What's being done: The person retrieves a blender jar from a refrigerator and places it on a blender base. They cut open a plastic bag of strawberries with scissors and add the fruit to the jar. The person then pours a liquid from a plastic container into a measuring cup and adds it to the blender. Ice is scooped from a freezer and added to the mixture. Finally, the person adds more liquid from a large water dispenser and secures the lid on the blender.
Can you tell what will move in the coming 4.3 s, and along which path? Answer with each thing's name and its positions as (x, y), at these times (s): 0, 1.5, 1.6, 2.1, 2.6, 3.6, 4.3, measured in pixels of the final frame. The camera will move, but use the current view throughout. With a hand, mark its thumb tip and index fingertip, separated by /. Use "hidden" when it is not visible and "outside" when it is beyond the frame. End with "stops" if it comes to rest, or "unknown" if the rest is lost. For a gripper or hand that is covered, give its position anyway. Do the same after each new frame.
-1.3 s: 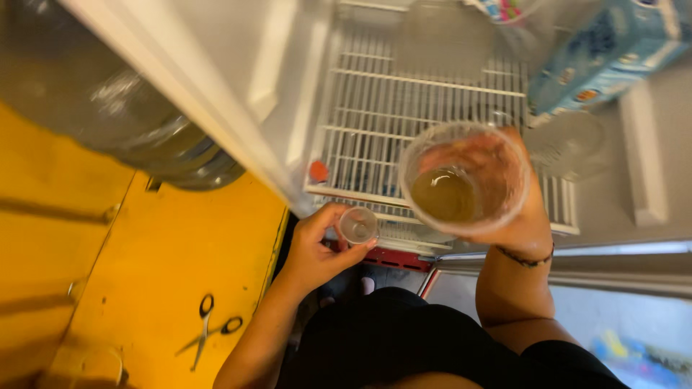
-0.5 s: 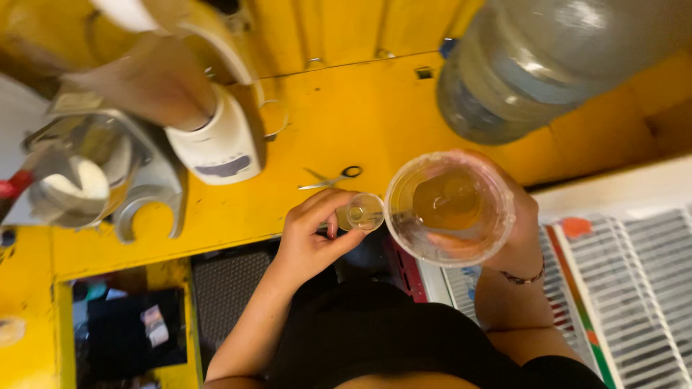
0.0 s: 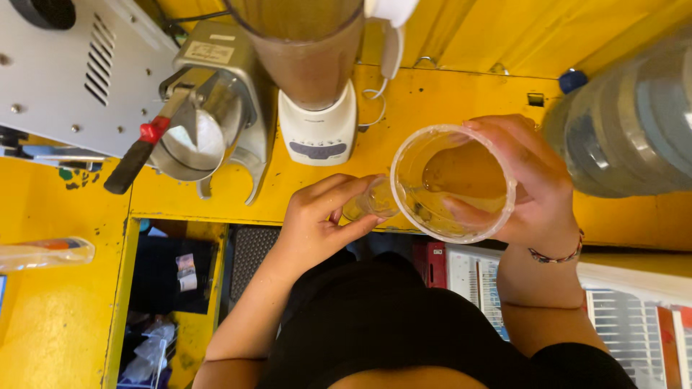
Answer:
large clear plastic cup: (458, 182) (465, 125) (466, 122) (459, 111) (457, 82) (443, 124) (438, 139)
small clear measuring jigger: (374, 201) (395, 174) (394, 171) (395, 161) (384, 140) (264, 27) (346, 156)
left hand: (375, 221)/(375, 179) (408, 193)/(394, 147) (408, 192)/(393, 145) (406, 184)/(390, 136) (389, 166)/(371, 117) outside/(243, 12) (361, 171)/(349, 132)
right hand: (443, 195)/(470, 127) (460, 132)/(463, 69) (460, 129)/(464, 67) (455, 122)/(458, 53) (436, 115)/(471, 30) (435, 133)/(454, 72) (427, 156)/(439, 78)

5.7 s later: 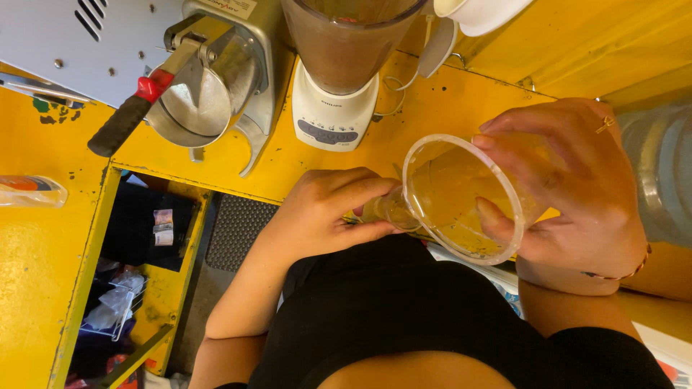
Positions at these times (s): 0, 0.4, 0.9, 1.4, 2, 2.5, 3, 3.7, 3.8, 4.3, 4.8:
large clear plastic cup: (476, 194) (475, 190) (468, 144) (471, 128) (457, 148) (429, 172) (448, 234) outside outside outside outside
small clear measuring jigger: (390, 209) (388, 204) (383, 175) (316, 42) (323, 26) (336, 33) (421, 150) outside outside outside outside
left hand: (391, 228)/(396, 185) (390, 223)/(393, 181) (391, 201)/(384, 152) (333, 10)/(330, 21) outside/(326, 27) (356, 42)/outside (445, 174)/(450, 118) outside outside outside outside
right hand: (480, 198)/(484, 143) (476, 189)/(480, 136) (450, 173)/(512, 74) (493, 140)/(522, 59) (461, 166)/(498, 87) (404, 202)/(472, 115) (436, 253)/(519, 194) outside outside outside outside

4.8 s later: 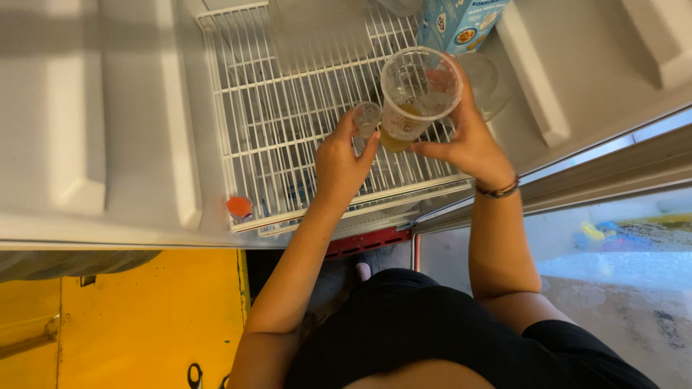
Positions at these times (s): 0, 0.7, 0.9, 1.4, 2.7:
translucent measuring jug with handle: (483, 86) (479, 89) (484, 123) (342, 292) outside
left hand: (379, 134)/(360, 107) (372, 160)/(342, 125) (362, 199)/(334, 165) outside outside
right hand: (415, 145)/(444, 61) (445, 108)/(481, 65) (455, 140)/(508, 94) outside/(351, 292) outside

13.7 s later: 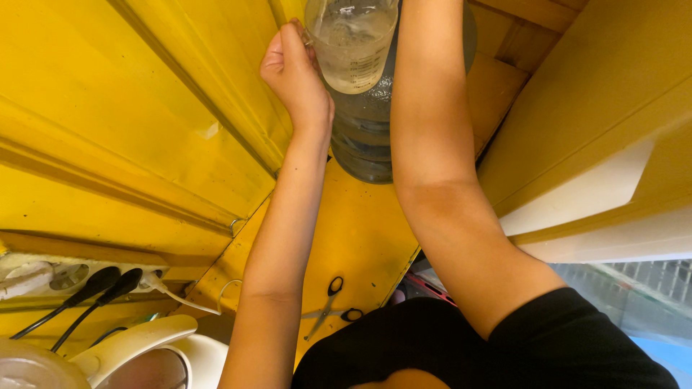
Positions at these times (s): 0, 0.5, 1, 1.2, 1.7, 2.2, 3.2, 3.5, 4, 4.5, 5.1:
translucent measuring jug with handle: (351, 41) (351, 44) (311, 128) (281, 192) outside outside outside outside outside outside (264, 370)
left hand: (290, 24)/(303, 49) (289, 30)/(303, 53) (233, 132)/(249, 145) (199, 208)/(212, 220) outside outside outside outside outside outside outside

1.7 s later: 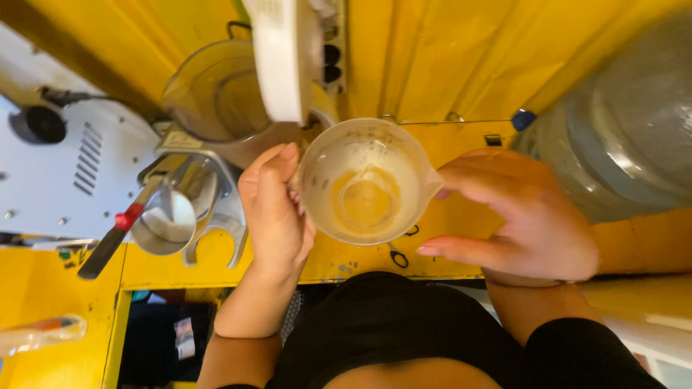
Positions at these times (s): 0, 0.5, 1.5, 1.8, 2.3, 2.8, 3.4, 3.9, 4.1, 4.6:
translucent measuring jug with handle: (365, 182) (209, 189) (151, 121) (161, 120) (176, 119) (161, 145) (320, 222) (340, 230) (373, 260) hidden
left hand: (286, 152)/(291, 174) (121, 201)/(135, 220) (110, 68)/(84, 115) (131, 69)/(104, 95) (147, 69)/(122, 102) (131, 146)/(126, 197) (299, 232)/(295, 243) (332, 231)/(310, 230) (376, 256)/(354, 247) outside
right hand: (430, 248)/(432, 177) (263, 223)/(259, 195) (292, 206)/(283, 188) (302, 199)/(293, 182) (307, 201)/(301, 183) (315, 225)/(309, 209) (325, 251)/(324, 210) (341, 258)/(357, 218) (365, 279)/(385, 245) outside

